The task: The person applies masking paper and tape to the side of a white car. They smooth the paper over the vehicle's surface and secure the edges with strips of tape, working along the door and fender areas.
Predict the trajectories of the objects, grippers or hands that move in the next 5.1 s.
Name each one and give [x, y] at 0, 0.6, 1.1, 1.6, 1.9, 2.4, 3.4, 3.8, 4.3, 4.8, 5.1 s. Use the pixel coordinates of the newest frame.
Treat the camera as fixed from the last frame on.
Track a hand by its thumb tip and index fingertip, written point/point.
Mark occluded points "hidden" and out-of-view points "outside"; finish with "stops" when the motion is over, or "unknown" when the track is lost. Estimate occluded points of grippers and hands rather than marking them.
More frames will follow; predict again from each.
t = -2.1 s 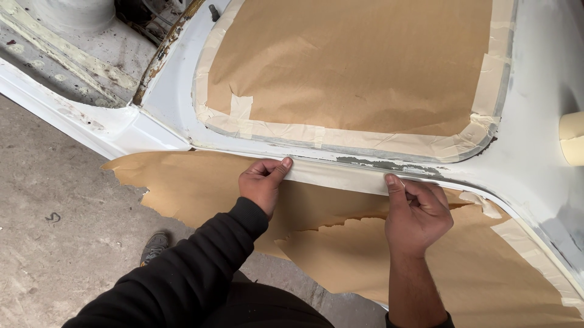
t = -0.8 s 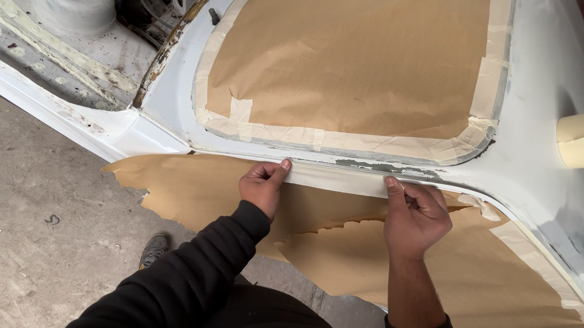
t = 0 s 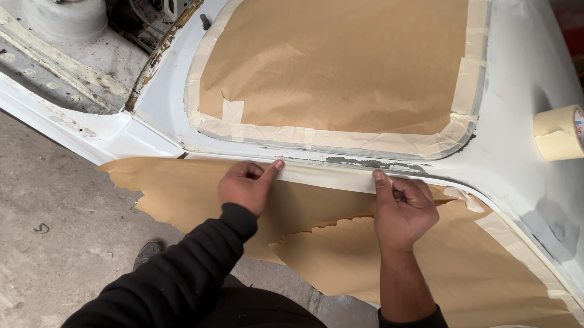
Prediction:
long masking tape strip: [327, 176] [324, 174] [320, 178] [327, 175] [325, 191] [331, 200] [328, 194] [327, 208] [333, 197] stops
torn brown masking paper sheet: [205, 190] [211, 194] [211, 194] [192, 172] [198, 175] [218, 171] [226, 170] [240, 177] [219, 172] stops
left hand: [278, 167]/[263, 177] [337, 227]/[345, 180] [325, 219]/[328, 173] [260, 190]/[247, 164] [259, 182]/[256, 176] [276, 189]/[277, 190] [268, 202]/[263, 201] [272, 220]/[267, 218] [274, 188]/[267, 191] [279, 177]/[274, 182] [278, 178]/[273, 183]
right hand: [380, 175]/[386, 179] [393, 178]/[402, 197] [354, 218]/[360, 220] [340, 229]/[349, 225] [343, 229]/[353, 224] [330, 210]/[339, 211] [355, 188]/[365, 192] [357, 183]/[365, 187] [364, 183]/[370, 192] [361, 187]/[370, 195] [358, 185]/[366, 193]

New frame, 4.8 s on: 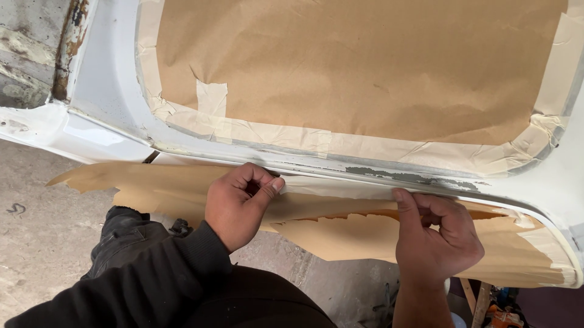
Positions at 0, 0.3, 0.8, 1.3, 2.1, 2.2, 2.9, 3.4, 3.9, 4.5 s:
long masking tape strip: [351, 189] [350, 190] [345, 187] [340, 185] [350, 184] [351, 187] [351, 193] [352, 199] stops
torn brown masking paper sheet: [196, 190] [194, 190] [184, 197] [180, 200] [178, 197] [179, 197] [180, 197] [181, 205] [181, 211] [184, 207]
left hand: [279, 182]/[272, 187] [278, 183]/[270, 189] [274, 181]/[266, 187] [268, 177]/[259, 186] [268, 176]/[260, 186] [269, 175]/[261, 185] [272, 190]/[265, 194] [272, 192]/[264, 198] [269, 190]/[261, 196] [273, 222]/[270, 206]
right hand: [401, 190]/[414, 202] [395, 189]/[409, 200] [385, 184]/[396, 194] [353, 176]/[362, 183] [282, 221]/[305, 182] [275, 220]/[296, 180] [276, 225]/[294, 203] [279, 226]/[298, 208] [266, 225]/[282, 206] [275, 240]/[283, 225]

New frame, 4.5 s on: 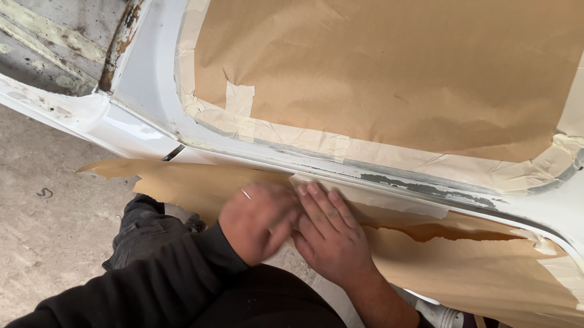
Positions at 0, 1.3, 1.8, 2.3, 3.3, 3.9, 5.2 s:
long masking tape strip: [370, 197] hidden hidden hidden [345, 172] stops
torn brown masking paper sheet: [212, 187] [308, 195] stops
left hand: [289, 209]/[288, 194] [384, 254]/[392, 245] unknown
right hand: [290, 229]/[299, 216] [416, 242]/[427, 243] unknown

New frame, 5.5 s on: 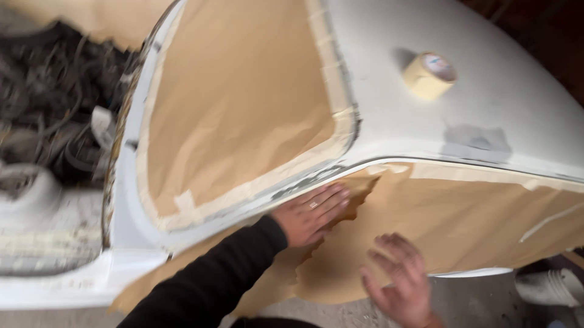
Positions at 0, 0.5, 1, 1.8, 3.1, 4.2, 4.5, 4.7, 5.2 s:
roll of masking tape: [430, 76] [430, 76] [430, 76] [380, 187] [390, 175] [491, 79] stops
short masking tape strip: hidden hidden hidden hidden [329, 211] [365, 180] [367, 170] stops
left hand: [328, 233]/[344, 197] [380, 199]/[392, 170] [391, 191]/[392, 172] [377, 198]/[372, 179] unknown
right hand: [365, 265]/[372, 250] [433, 162]/[437, 155] [423, 192]/[425, 180] [386, 222]/[392, 203] [356, 211]/[362, 187] [375, 190]/[375, 186] [380, 173]/[381, 172] stops

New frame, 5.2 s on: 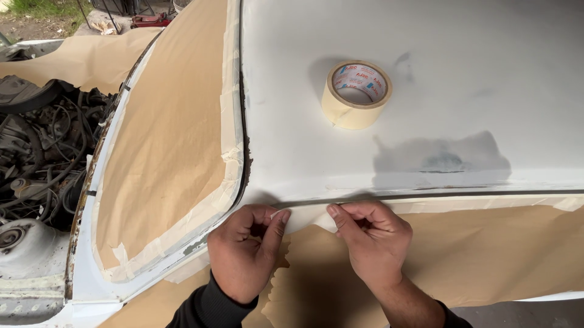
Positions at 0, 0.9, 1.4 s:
left hand: [283, 214]/[275, 220] [283, 219]/[275, 225] [298, 222]/[289, 231]
right hand: [335, 210]/[341, 211] [355, 232]/[359, 226] [322, 262]/[324, 229]

